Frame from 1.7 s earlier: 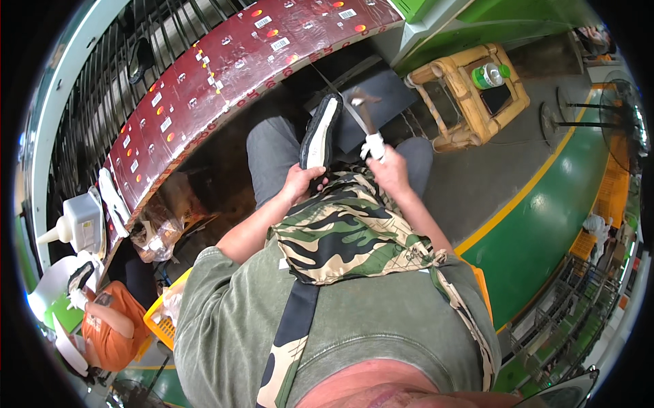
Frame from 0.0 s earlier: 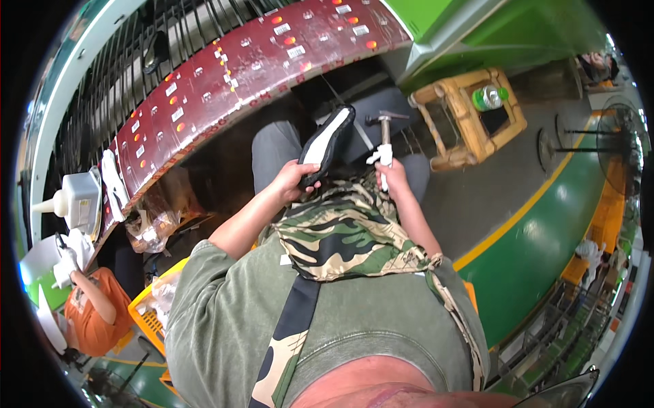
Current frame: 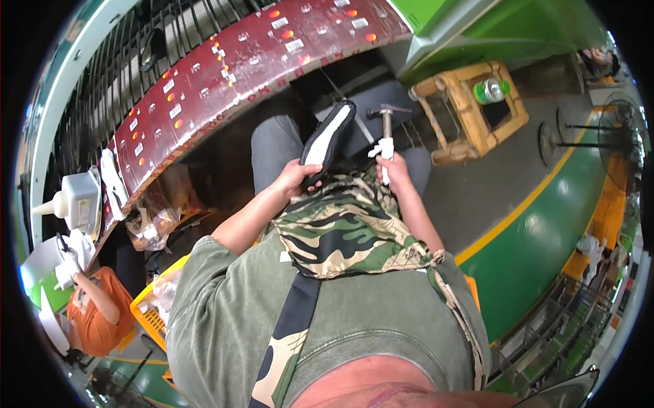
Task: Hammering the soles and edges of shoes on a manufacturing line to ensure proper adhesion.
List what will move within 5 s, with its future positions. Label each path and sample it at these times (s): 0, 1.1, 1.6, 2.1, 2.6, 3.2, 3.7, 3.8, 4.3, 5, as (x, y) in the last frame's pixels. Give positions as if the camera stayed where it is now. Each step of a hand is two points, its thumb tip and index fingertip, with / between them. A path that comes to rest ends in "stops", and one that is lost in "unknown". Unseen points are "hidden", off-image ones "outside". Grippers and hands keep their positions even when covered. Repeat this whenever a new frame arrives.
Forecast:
claw hammer with white-wrapped handle: (387, 134) (401, 131) (396, 135) (394, 138) (393, 139) (390, 140) (384, 141) (383, 139) (378, 128) (379, 129)
black shoe with white underside: (328, 141) (340, 149) outside (170, 20) (191, 9) (183, 24) stops
black shoe with white underside: hidden outside outside outside outside outside outside outside (317, 64) (331, 101)
left hand: (321, 164)/(322, 164) (326, 173)/(326, 171) (220, 22)/(219, 22) (192, 28)/(193, 31) (187, 29)/(194, 29) outside outside outside (258, 87)/(266, 86) (307, 90)/(306, 80)

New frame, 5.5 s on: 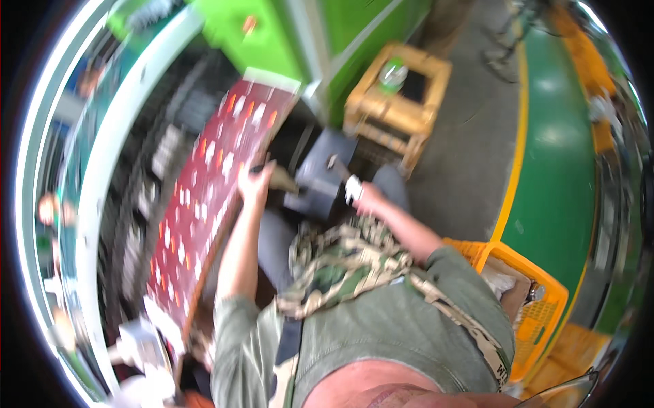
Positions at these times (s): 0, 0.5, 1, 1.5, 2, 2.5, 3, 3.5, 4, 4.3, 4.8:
claw hammer with white-wrapped handle: (346, 178) (334, 117) (307, 138) (310, 139) (303, 159) (322, 133) (326, 118) (326, 164) (315, 184) (323, 54) (314, 77)
black shoe with white underside: (277, 177) (290, 175) (285, 171) (286, 173) (288, 172) (289, 163) (315, 219) stops
left hand: (277, 161)/(267, 151) (296, 164)/(290, 155) (292, 158)/(285, 152) (292, 159)/(285, 152) (296, 157)/(287, 149) (296, 166)/(284, 152) (319, 207)/(323, 209) (320, 210)/(326, 213) stops
right hand: (356, 201)/(357, 197) (347, 149)/(351, 145) (333, 164)/(331, 152) (331, 172)/(329, 164) (330, 171)/(331, 159) (331, 167)/(333, 154) (341, 144)/(347, 142) (338, 185)/(339, 180) (332, 193)/(334, 186) (316, 82)/(321, 81) (323, 113)/(327, 107)

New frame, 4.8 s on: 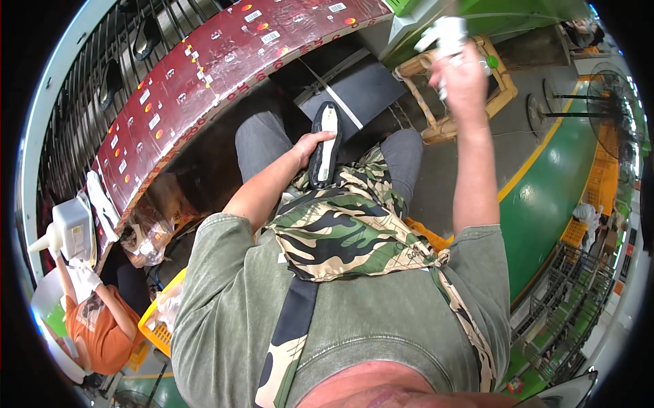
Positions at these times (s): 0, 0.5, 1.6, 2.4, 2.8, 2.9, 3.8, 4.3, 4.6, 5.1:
claw hammer with white-wrapped handle: (450, 22) (405, 51) (365, 100) (549, 64) (372, 107) (378, 104) (509, 93) (361, 125) (367, 119) (434, 109)
black shoe with white underside: (326, 146) (325, 145) (326, 145) (326, 145) (321, 142) (317, 141) (304, 122) (309, 124) (319, 139) (321, 130)
left hand: (334, 135)/(335, 142) (329, 126)/(334, 141) (321, 120)/(332, 135) (320, 119)/(331, 133) (319, 120)/(314, 126) (316, 120)/(314, 124) (278, 136)/(272, 131) (279, 143)/(276, 137) (310, 166)/(310, 158) (322, 166)/(310, 155)
right hand: (432, 57)/(437, 55) (411, 82)/(417, 82) (374, 133)/(377, 127) (500, 63)/(498, 61) (367, 141)/(370, 141) (374, 136)/(377, 136) (447, 95)/(448, 91) (362, 153)/(371, 149) (369, 150)/(371, 146) (396, 125)/(401, 123)

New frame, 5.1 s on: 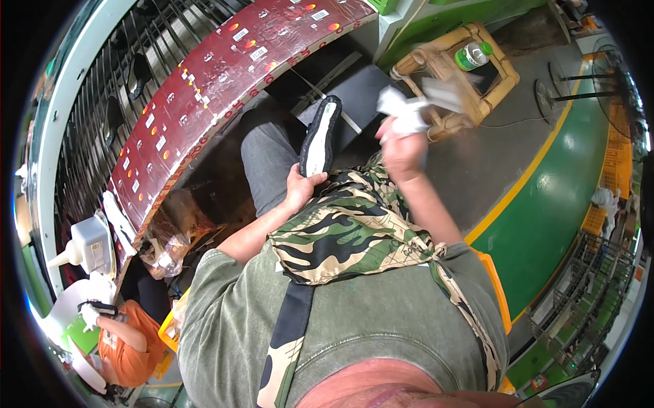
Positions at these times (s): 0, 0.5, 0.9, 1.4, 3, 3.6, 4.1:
claw hammer with white-wrapped handle: (424, 105) (525, 113) (362, 66) (362, 109) (346, 121) (351, 112) (359, 130)
right hand: (387, 126)/(392, 123) (436, 85)/(433, 84) (382, 117)/(385, 107) (365, 144)/(369, 139) (355, 146)/(363, 139) (356, 144)/(361, 140) (356, 161)/(364, 155)

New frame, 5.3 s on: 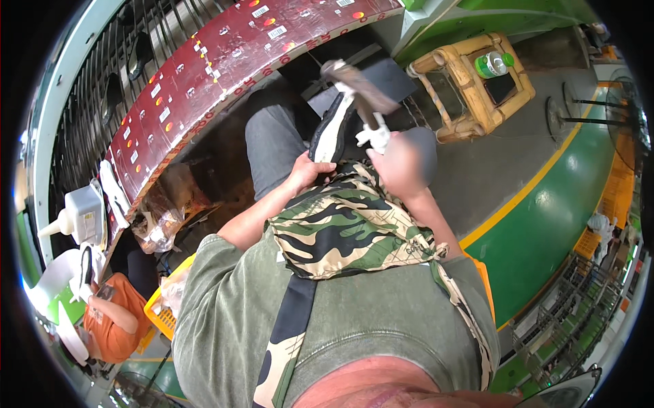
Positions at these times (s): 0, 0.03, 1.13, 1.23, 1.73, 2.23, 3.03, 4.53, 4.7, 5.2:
claw hammer with white-wrapped handle: (368, 114) (384, 111) (393, 113) (392, 113) (391, 115) (393, 117) (384, 116) stops
black shoe with white underside: (331, 131) (334, 128) (333, 127) (322, 117) (165, 28) (163, 12) (166, 4) stops
left hand: (333, 166)/(328, 156) (333, 165)/(328, 155) (330, 154)/(325, 143) (320, 146)/(317, 133) (197, 38)/(200, 40) (186, 12)/(186, 18) (267, 24)/(246, 6) (273, 27)/(262, 17) stops

